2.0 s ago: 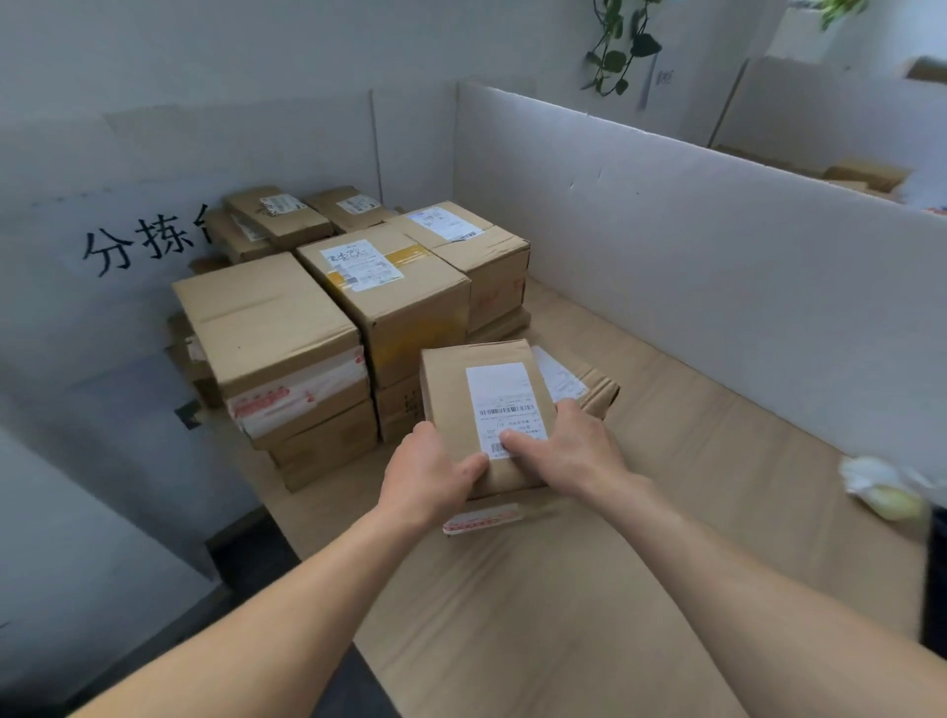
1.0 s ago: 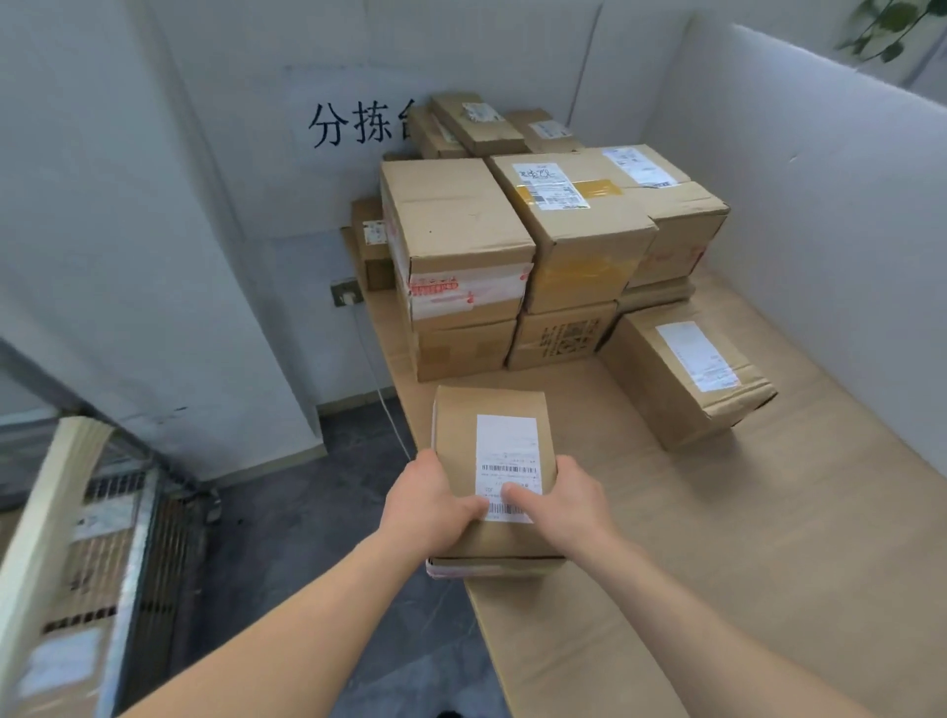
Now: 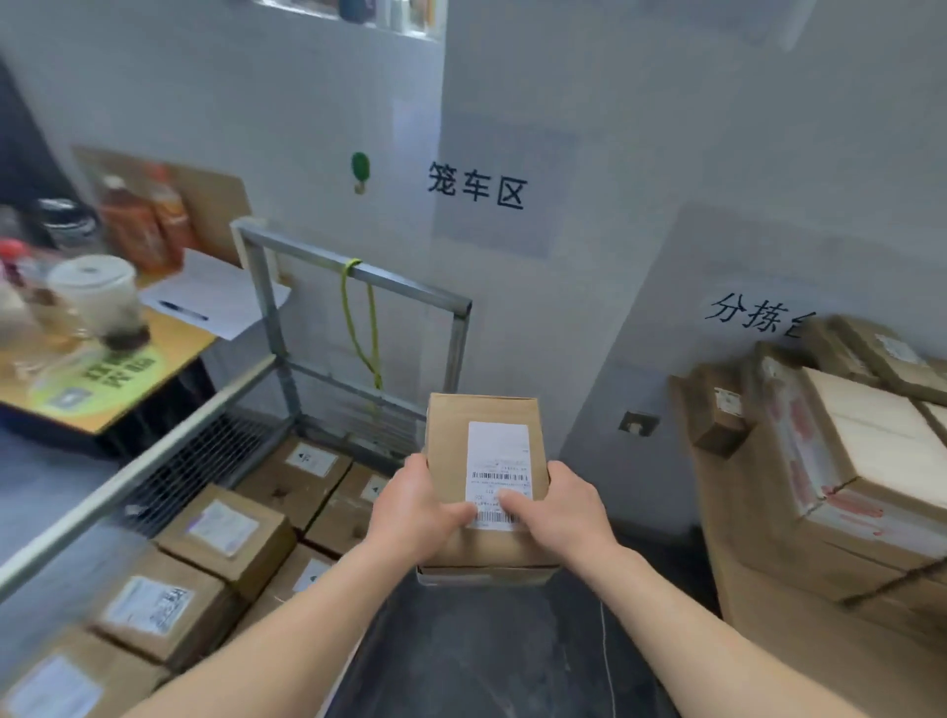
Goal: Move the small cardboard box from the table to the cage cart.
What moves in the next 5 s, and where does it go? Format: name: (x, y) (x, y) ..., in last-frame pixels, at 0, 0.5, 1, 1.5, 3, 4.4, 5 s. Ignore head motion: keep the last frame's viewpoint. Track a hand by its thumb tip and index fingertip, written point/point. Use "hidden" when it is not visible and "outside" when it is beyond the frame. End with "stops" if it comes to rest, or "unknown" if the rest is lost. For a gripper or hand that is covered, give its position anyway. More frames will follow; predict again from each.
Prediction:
small cardboard box with white barcode label: (485, 481) (321, 420) (289, 387) (261, 394) (266, 470) stops
left hand: (476, 504)/(437, 472) (319, 447)/(275, 428) (295, 412)/(247, 407) (275, 423)/(231, 417) (280, 485)/(251, 488) (234, 425)/(196, 415) (309, 371)/(271, 346)
right hand: (501, 493)/(529, 486) (339, 427)/(366, 414) (309, 396)/(322, 383) (280, 402)/(293, 388) (288, 478)/(283, 459) (251, 412)/(254, 387) (325, 352)/(335, 334)

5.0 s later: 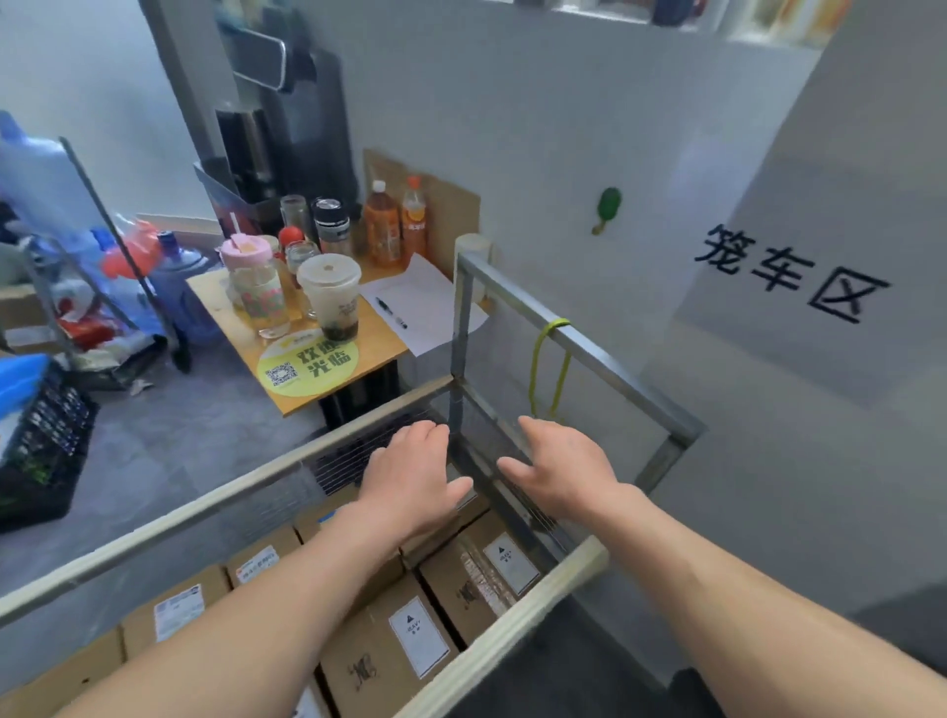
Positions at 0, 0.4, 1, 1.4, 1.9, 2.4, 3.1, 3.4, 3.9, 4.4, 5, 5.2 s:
small cardboard box with creased end and pale label: hidden hidden hidden hidden hidden hidden hidden hidden outside outside (594, 663) (564, 617)
left hand: (473, 470)/(446, 417) (636, 547)/(599, 474) outside outside unknown
right hand: (499, 453)/(520, 424) (667, 542)/(695, 521) outside outside unknown

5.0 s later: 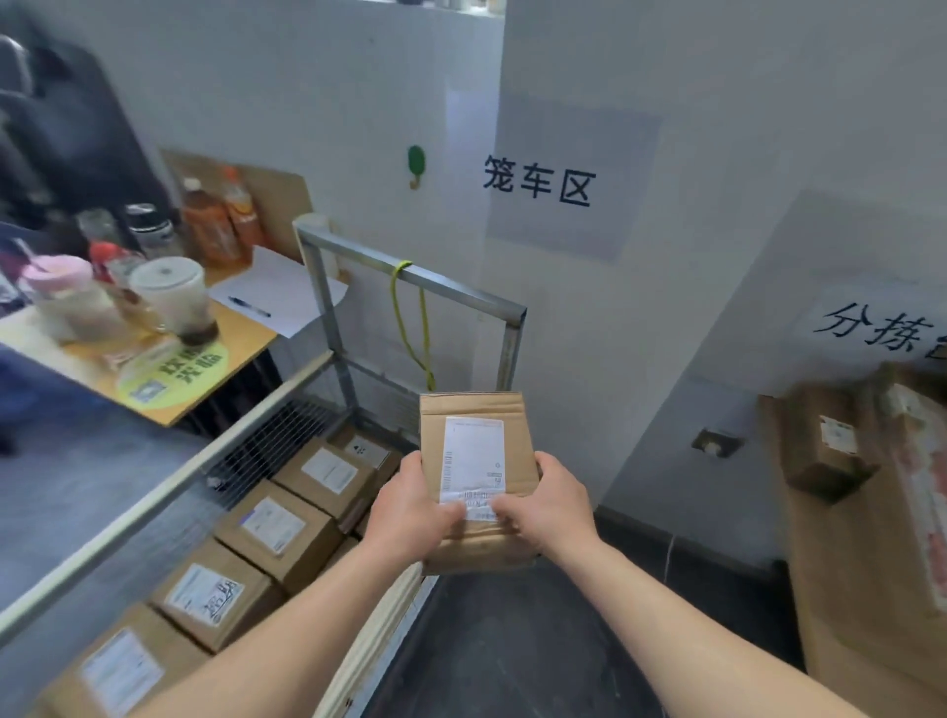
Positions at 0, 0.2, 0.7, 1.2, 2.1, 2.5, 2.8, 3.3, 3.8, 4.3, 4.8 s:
small cardboard box with creased end and pale label: (476, 474) (449, 456) (384, 442) (340, 417) (355, 426) (357, 420) (355, 426) (356, 437) stops
left hand: (461, 502)/(433, 458) (443, 487)/(408, 444) (385, 479)/(341, 441) (332, 448)/(297, 419) (351, 447)/(329, 435) (357, 441)/(335, 431) (357, 445)/(339, 437) (362, 450)/(356, 443) (341, 450)/(326, 440) (323, 421)/(301, 399) (423, 395)/(400, 355)
right hand: (495, 505)/(513, 471) (476, 481)/(485, 445) (405, 459)/(413, 423) (359, 431)/(366, 405) (367, 427)/(368, 401) (367, 418)/(369, 394) (368, 423)/(363, 402) (372, 438)/(370, 408) (362, 442)/(361, 423) (348, 423)/(350, 401) (441, 403)/(451, 376)

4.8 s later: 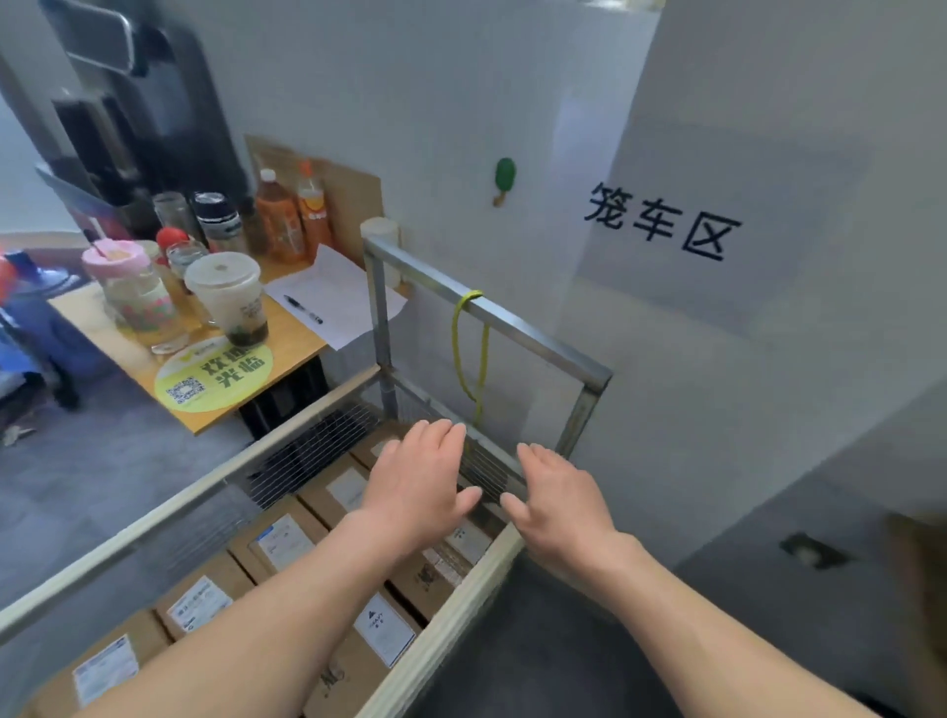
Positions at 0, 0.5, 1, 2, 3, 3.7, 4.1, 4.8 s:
left hand: (484, 479)/(463, 419) (714, 588)/(686, 494) outside outside outside outside outside outside
right hand: (503, 489)/(519, 451) (745, 606)/(777, 540) outside outside outside outside outside outside

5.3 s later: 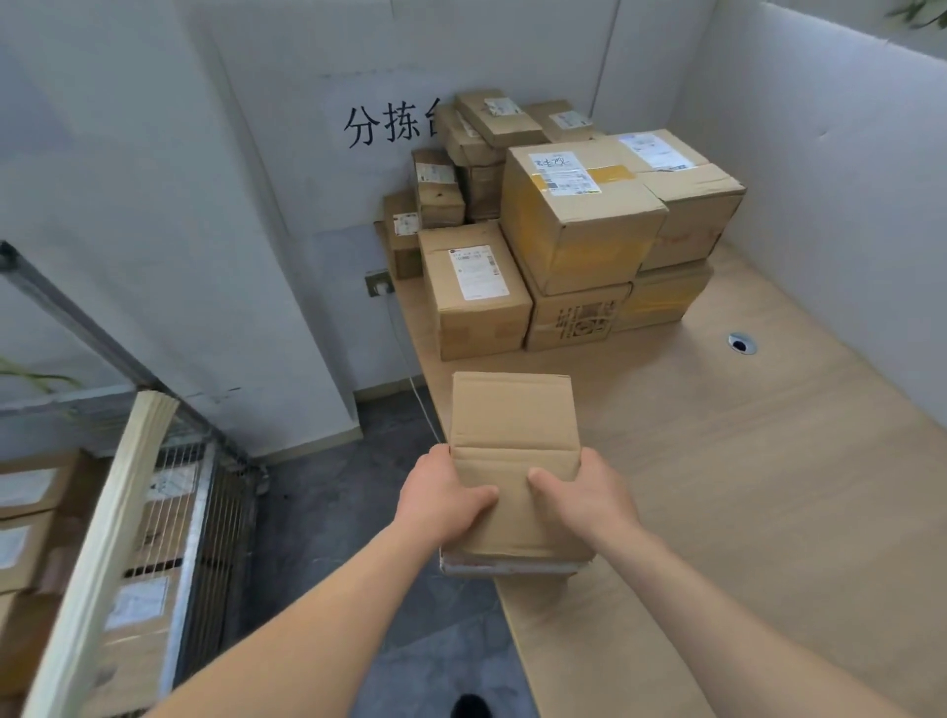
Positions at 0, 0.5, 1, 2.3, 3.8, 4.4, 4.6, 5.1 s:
plain cardboard box with red and white tape: (513, 466) (292, 501) outside outside outside outside outside outside
left hand: (495, 486)/(464, 459) (293, 525)/(244, 509) outside outside outside outside outside outside
right hand: (529, 468)/(562, 467) (330, 488)/(375, 468) outside outside outside outside outside outside

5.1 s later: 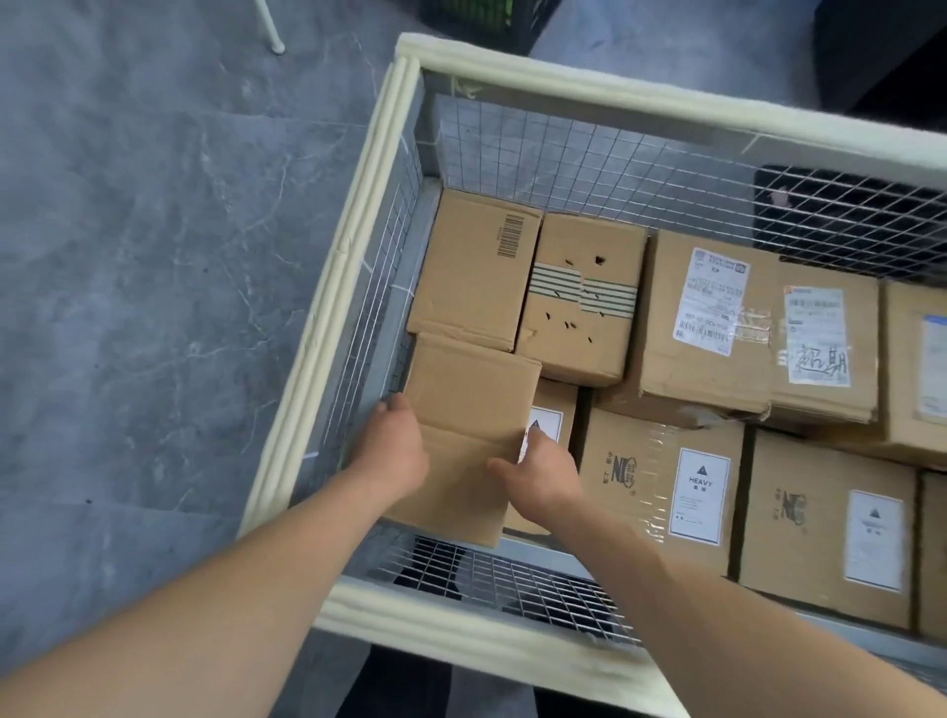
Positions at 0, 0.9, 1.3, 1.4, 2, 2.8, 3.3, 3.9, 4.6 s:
plain cardboard box with red and white tape: (462, 437) outside hidden hidden hidden hidden hidden hidden hidden

